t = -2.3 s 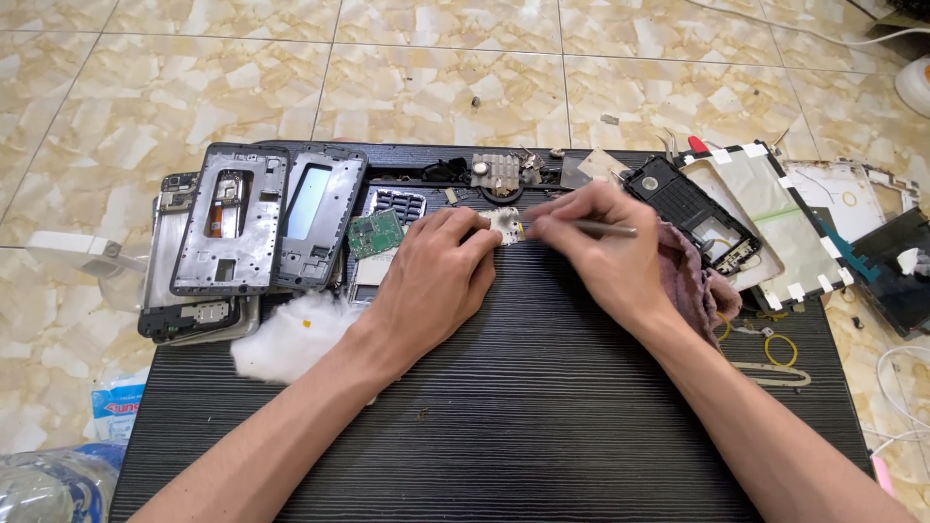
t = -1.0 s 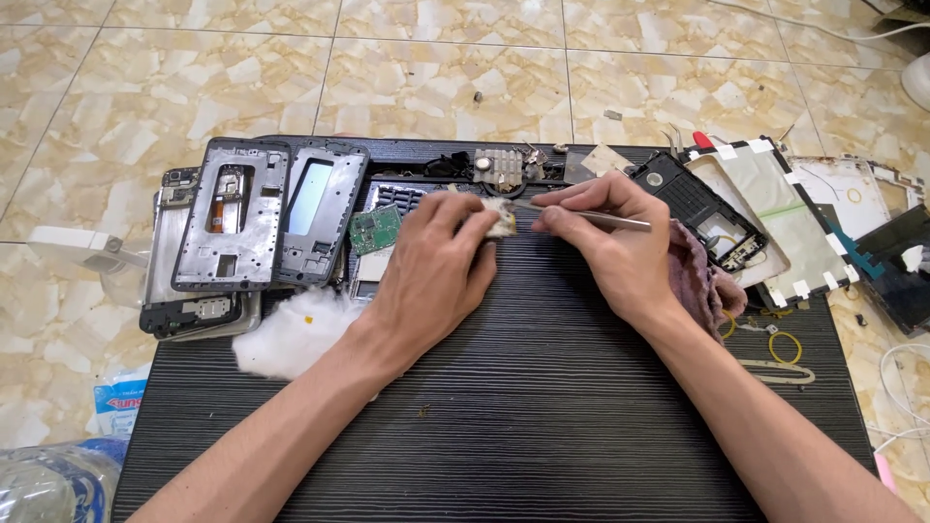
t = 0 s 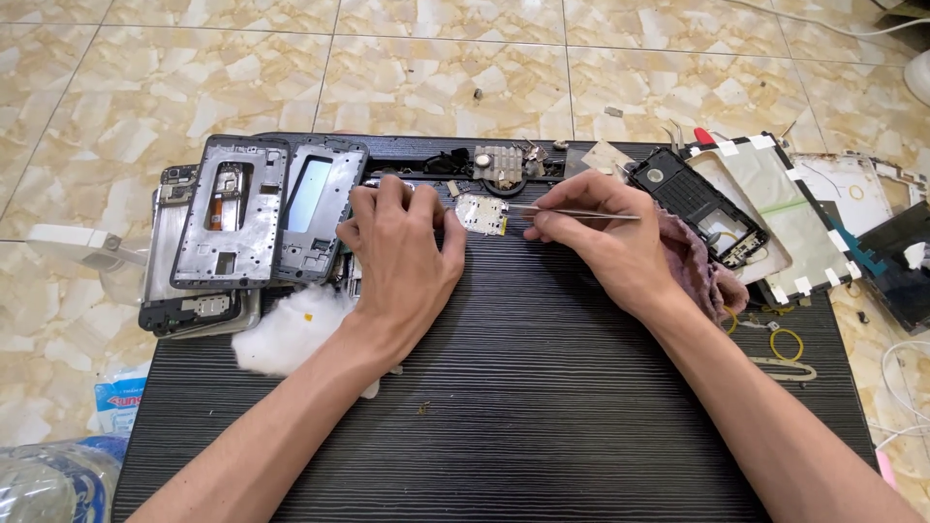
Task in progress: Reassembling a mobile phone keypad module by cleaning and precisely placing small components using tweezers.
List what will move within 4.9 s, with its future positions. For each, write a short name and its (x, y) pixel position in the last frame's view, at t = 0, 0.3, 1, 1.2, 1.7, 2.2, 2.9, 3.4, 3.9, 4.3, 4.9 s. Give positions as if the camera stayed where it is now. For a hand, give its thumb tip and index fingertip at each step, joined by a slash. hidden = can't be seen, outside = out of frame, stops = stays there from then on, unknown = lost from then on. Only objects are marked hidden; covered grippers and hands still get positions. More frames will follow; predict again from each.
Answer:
metal tweezers: (574, 212) (575, 219) (570, 221) (569, 222) (567, 221) (569, 223) (569, 211) (560, 183) stops
left hand: (445, 220)/(437, 233) (431, 225)/(437, 218) (478, 235)/(489, 228) stops
right hand: (535, 218)/(538, 202) (539, 228)/(537, 210) (533, 235)/(528, 218) (534, 235)/(529, 219) (531, 234)/(528, 218) (533, 236)/(529, 220) (541, 221)/(535, 216) (531, 205)/(526, 203) stops

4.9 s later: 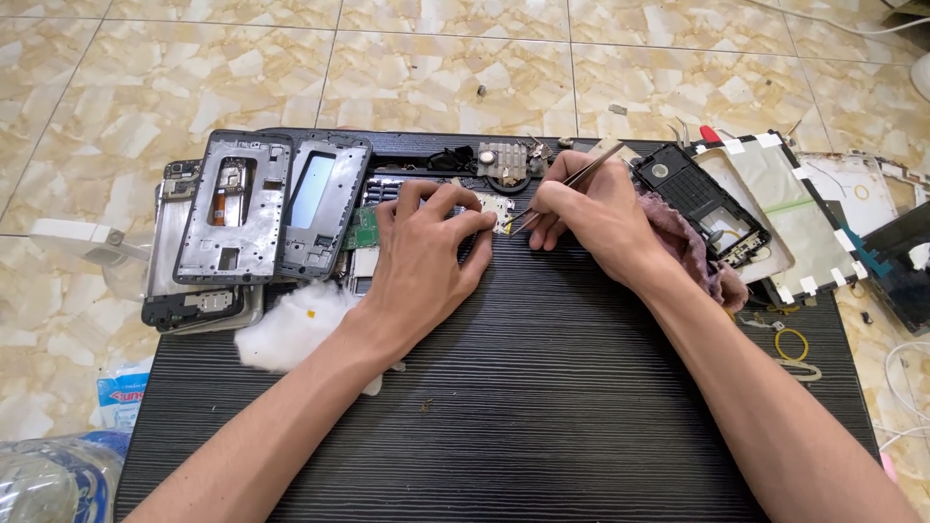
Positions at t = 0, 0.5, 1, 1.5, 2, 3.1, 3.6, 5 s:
left hand: (483, 234)/(494, 228) (483, 235)/(494, 229) (483, 236)/(494, 230) (484, 236)/(495, 229) (484, 236)/(495, 230) (497, 229)/(491, 230) stops

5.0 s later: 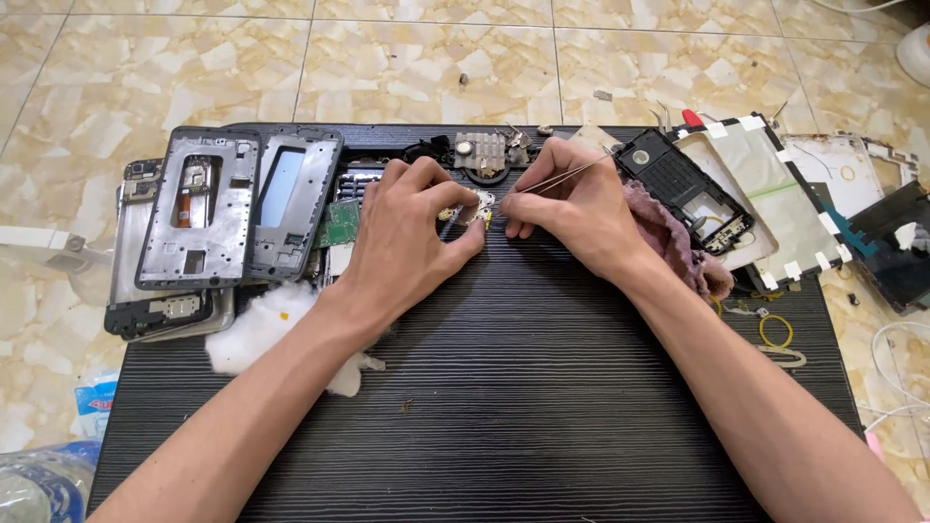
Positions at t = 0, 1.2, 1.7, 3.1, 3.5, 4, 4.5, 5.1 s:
metal tweezers: (551, 180) (550, 179) (561, 175) (542, 227) stops
white keypad contact board: (471, 208) (466, 210) (464, 212) (447, 211) stops
black plastic phone housing frame: (684, 192) (684, 192) (684, 192) (684, 192) (684, 192) (684, 192) (687, 187) (431, 189)
left hand: (480, 221)/(472, 212) (475, 217)/(472, 213) (464, 207)/(472, 193) (340, 170)/(346, 163) (343, 175)/(349, 167) (380, 188)/(379, 185) (394, 193)/(398, 188) (426, 189)/(447, 185)
right hand: (502, 205)/(512, 192) (499, 205)/(515, 192) (515, 191)/(530, 182) (510, 241)/(491, 212) (363, 279)/(371, 216) (514, 197)/(511, 156) (627, 179)/(632, 124) (432, 272)/(405, 293)

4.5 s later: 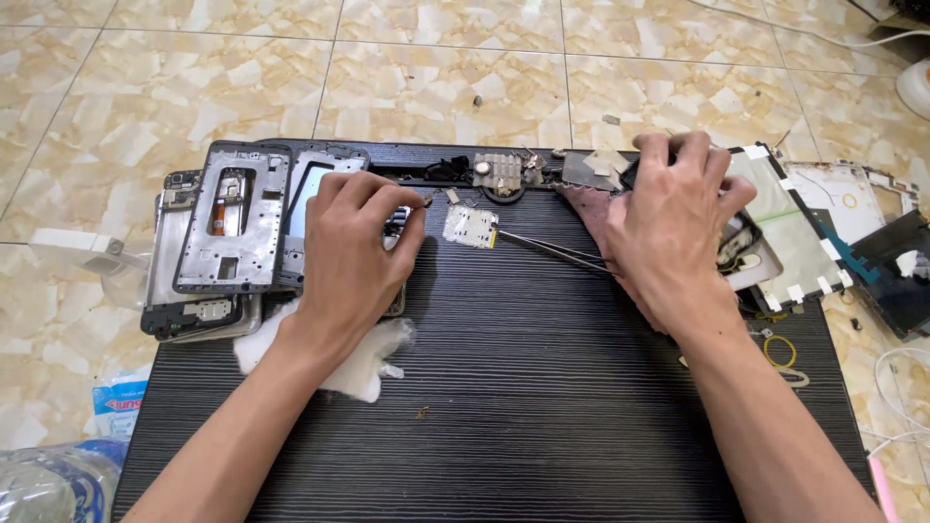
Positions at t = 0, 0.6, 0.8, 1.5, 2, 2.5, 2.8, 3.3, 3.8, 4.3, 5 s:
metal tweezers: (557, 250) (557, 250) (557, 250) (557, 250) (555, 249) (568, 184) (531, 184) (488, 196) (482, 198) (493, 192) (490, 195)
black plastic phone housing frame: (695, 214) (458, 210) (446, 201) (410, 172) (392, 162) (396, 159) (386, 162) (402, 169) (410, 171) (427, 176) (412, 171)
left hand: (416, 210)/(421, 206) (448, 208)/(466, 204) (434, 191)/(452, 186) (388, 164)/(402, 168) (376, 170)/(381, 164) (381, 170)/(377, 157) (368, 176)/(365, 160) (382, 173)/(387, 154) (402, 169)/(406, 149) (412, 179)/(417, 156) (399, 173)/(407, 159)
right hand: (637, 204)/(642, 152) (452, 287)/(425, 305) (471, 265)/(447, 281) (445, 241)/(442, 197) (530, 261)/(543, 233) (543, 175)/(534, 224) (515, 159)/(489, 185) (470, 201)/(466, 188) stops

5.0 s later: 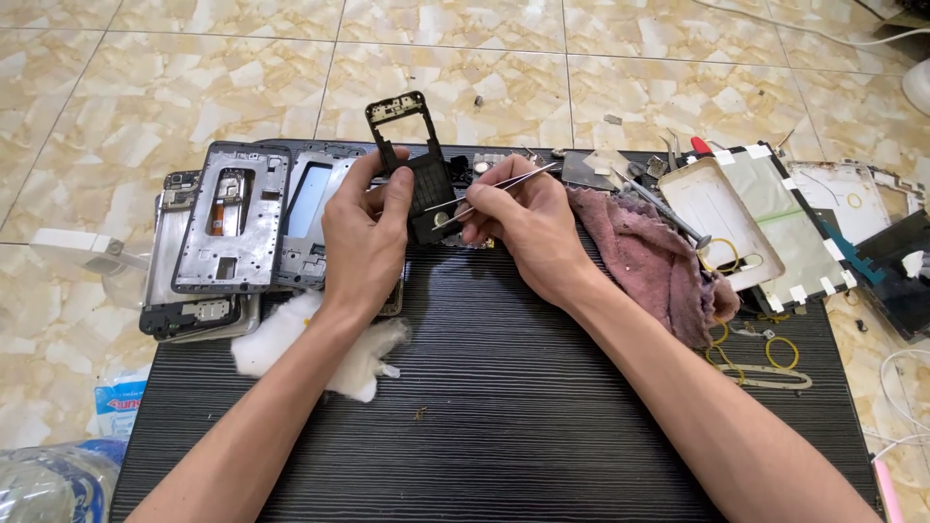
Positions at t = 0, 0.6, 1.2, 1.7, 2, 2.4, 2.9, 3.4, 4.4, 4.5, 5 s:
metal tweezers: (491, 190) (493, 203) (497, 210) (483, 209) (568, 199) (587, 206) (592, 230) (589, 220) (479, 206) (477, 211) (431, 187)
white keypad contact board: (469, 231) (469, 231) (469, 231) (469, 231) (469, 231) (469, 231) (457, 221) (445, 211) (437, 218) (437, 223) (384, 201)
black plastic phone housing frame: (413, 167) (432, 171) (399, 162) (396, 161) (374, 199) (378, 213) stops
small black speaker module: hidden (449, 240) (446, 243) (458, 237) (515, 202) (528, 205) (509, 213) (494, 215) (446, 274) (443, 273) (464, 293)
left hand: (401, 169)/(408, 155) (417, 176)/(425, 161) (391, 172)/(386, 151) (387, 162)/(376, 135) (368, 189)/(362, 148) (401, 194)/(408, 164) (516, 225)/(505, 178) (499, 229)/(500, 178) (456, 259)/(476, 221) (457, 267)/(471, 232) (477, 293)/(486, 278)
right hand: (469, 190)/(474, 188) (471, 198)/(470, 202) (486, 186)/(494, 239) (464, 240)/(468, 225) (521, 195)/(530, 177) (531, 197)/(550, 186) (586, 159)/(582, 214) (602, 150)/(569, 208) (474, 241)/(467, 220) (465, 238)/(462, 230) (399, 220)/(394, 173)

